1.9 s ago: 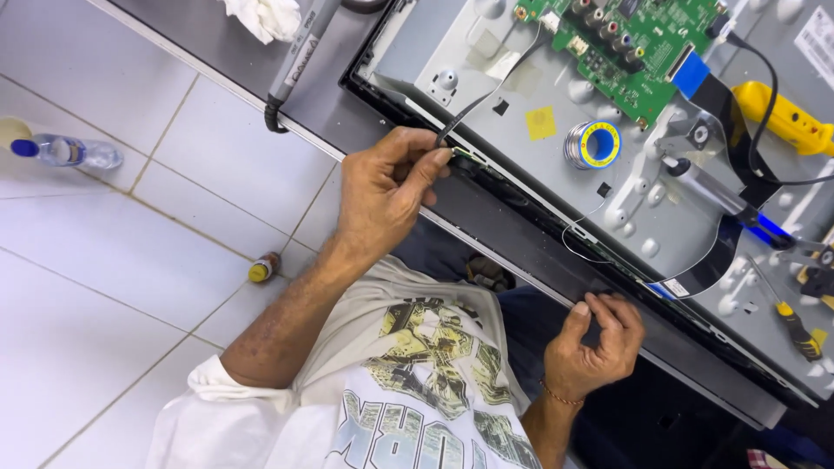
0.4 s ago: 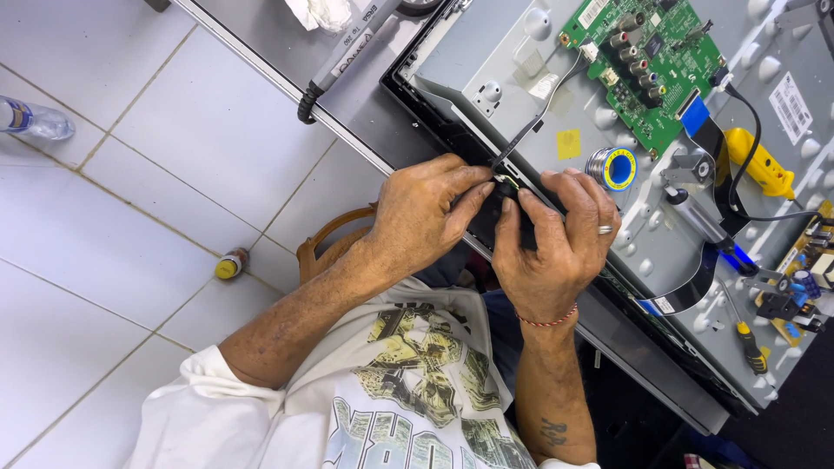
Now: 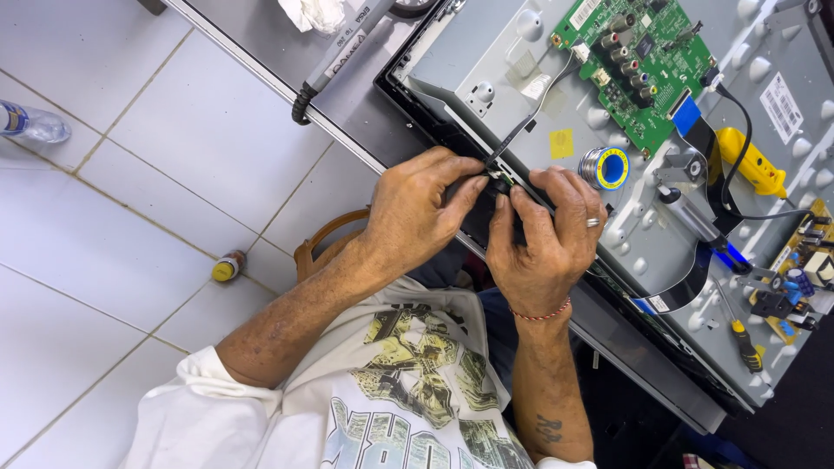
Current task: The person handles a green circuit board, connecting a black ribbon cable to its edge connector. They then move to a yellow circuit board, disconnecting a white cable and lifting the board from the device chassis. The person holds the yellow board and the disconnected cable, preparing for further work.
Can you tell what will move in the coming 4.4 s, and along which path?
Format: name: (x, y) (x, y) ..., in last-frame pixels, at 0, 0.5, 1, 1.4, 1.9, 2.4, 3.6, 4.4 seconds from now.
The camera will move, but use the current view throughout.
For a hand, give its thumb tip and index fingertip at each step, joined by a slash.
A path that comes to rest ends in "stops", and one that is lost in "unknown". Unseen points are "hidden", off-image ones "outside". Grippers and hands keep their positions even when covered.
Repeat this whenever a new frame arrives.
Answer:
left hand: (483, 176)/(483, 166) (478, 170)/(478, 164) (486, 156)/(489, 149) (480, 177)/(487, 171) (482, 165)/(486, 158) (478, 165)/(486, 160) (478, 160)/(478, 160) (484, 159)/(475, 133)
right hand: (509, 188)/(513, 189) (495, 184)/(500, 179) (496, 184)/(511, 179) (495, 200)/(506, 201) (498, 184)/(503, 182) (493, 185)/(500, 185) (495, 179)/(500, 184) (482, 179)/(510, 173)

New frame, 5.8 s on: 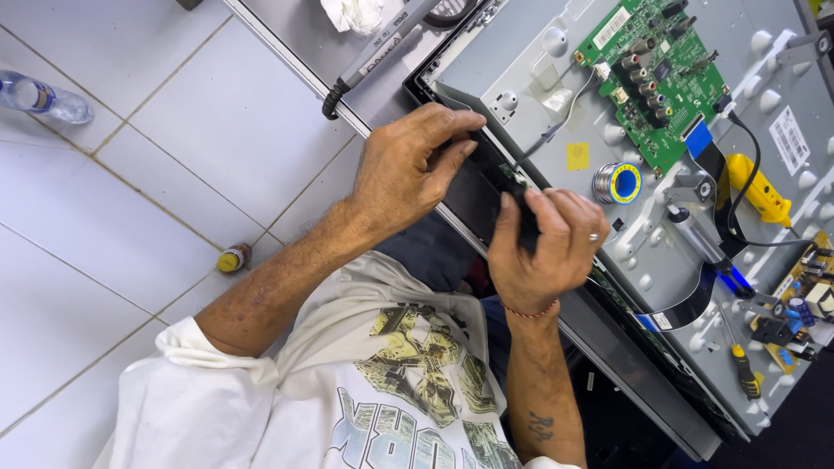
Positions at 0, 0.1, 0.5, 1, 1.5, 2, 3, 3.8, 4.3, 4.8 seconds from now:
small green circuit board with black housing and cable: (519, 184) (528, 190) (508, 179) (499, 175) (493, 175) (494, 176) (488, 174) (488, 166) (502, 176) (499, 175)
left hand: (473, 140)/(489, 121) (466, 136)/(480, 109) (465, 135)/(478, 108) (456, 135)/(471, 110) (458, 137)/(467, 111) (476, 177)/(485, 165) (498, 193)/(479, 168) (500, 189)/(474, 170) (514, 192)/(488, 174) (511, 193)/(490, 166)
right hand: (509, 193)/(530, 191) (517, 197)/(543, 197) (499, 183)/(519, 179) (498, 183)/(517, 177) (501, 182)/(511, 180) (493, 184)/(503, 177) (561, 324)/(569, 316) (550, 312)/(555, 304) stops

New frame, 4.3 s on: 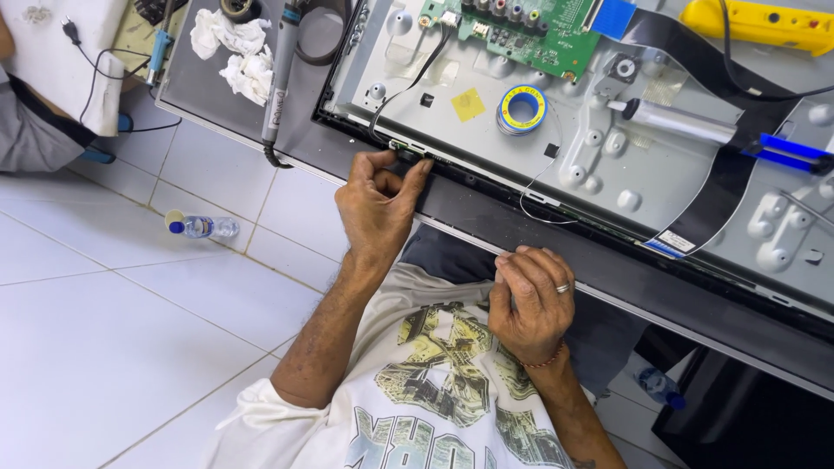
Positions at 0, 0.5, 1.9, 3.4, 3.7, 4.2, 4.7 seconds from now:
left hand: (424, 165)/(395, 158) (426, 166)/(395, 151) (420, 170)/(384, 155) (407, 165)/(391, 156) (414, 163)/(391, 162) (408, 162)/(386, 164) (417, 169)/(392, 163)
right hand: (504, 265)/(495, 257) (505, 267)/(494, 259) (522, 277)/(511, 263) (496, 267)/(488, 268) stops

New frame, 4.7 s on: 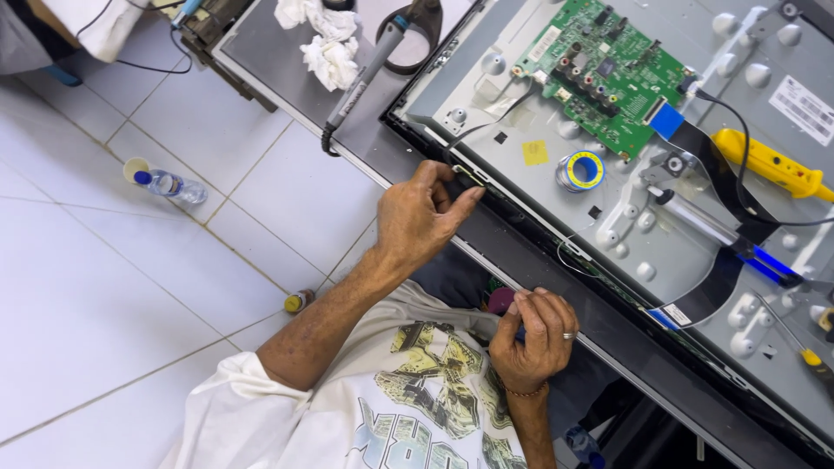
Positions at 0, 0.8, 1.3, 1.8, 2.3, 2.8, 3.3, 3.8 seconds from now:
left hand: (478, 192)/(451, 180) (486, 194)/(451, 190) (479, 190)/(450, 184) (480, 191)/(458, 185) (473, 185)/(451, 174) (468, 189)/(445, 173) (465, 180)/(446, 167) (471, 183)/(450, 169)

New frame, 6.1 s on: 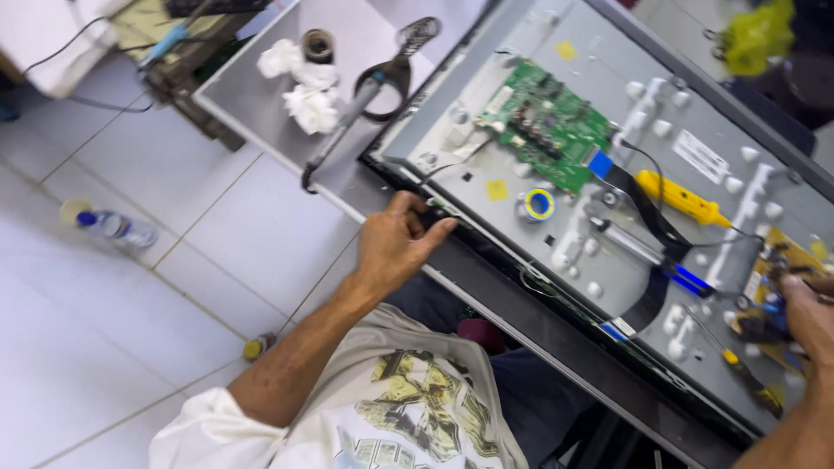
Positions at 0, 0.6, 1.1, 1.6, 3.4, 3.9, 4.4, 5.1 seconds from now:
left hand: (452, 221)/(424, 212) (450, 222)/(426, 216) (451, 221)/(425, 215) (453, 221)/(428, 215) (428, 216)/(423, 207) (438, 217)/(422, 206) (439, 220)/(419, 210) (440, 227)/(413, 218)
right hand: (786, 278)/(796, 285) outside outside/(823, 294) outside/(818, 296) unknown

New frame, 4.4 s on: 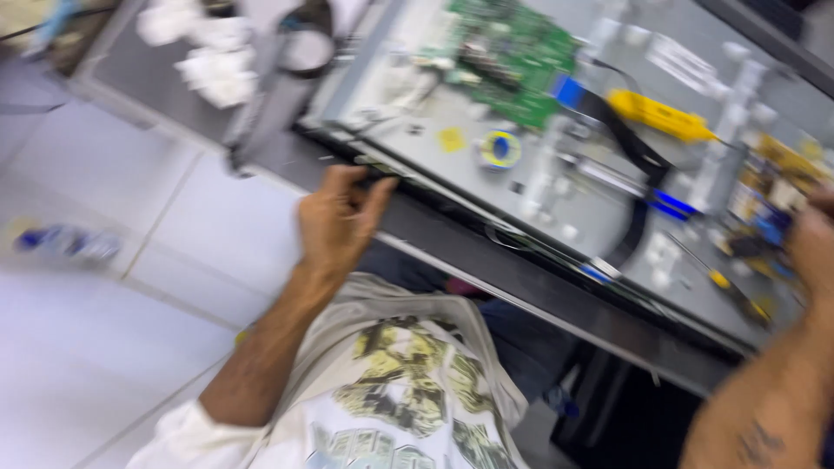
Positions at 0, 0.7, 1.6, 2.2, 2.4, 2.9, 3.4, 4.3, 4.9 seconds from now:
yellow power circuit board: (775, 208) (778, 215) (800, 217) (792, 218) (789, 223) (798, 224) (799, 220) (789, 224) (782, 223)
left hand: (387, 183)/(363, 176) (389, 190)/(359, 185) (378, 185)/(354, 184) (377, 189)/(354, 181) (354, 203)/(332, 181) (703, 263)/(691, 250) (726, 279)/(800, 261) (726, 278)/(785, 264) (730, 278)/(782, 262)
right hand: (797, 208)/(796, 197) (814, 223)/(832, 221) outside outside outside outside outside outside outside

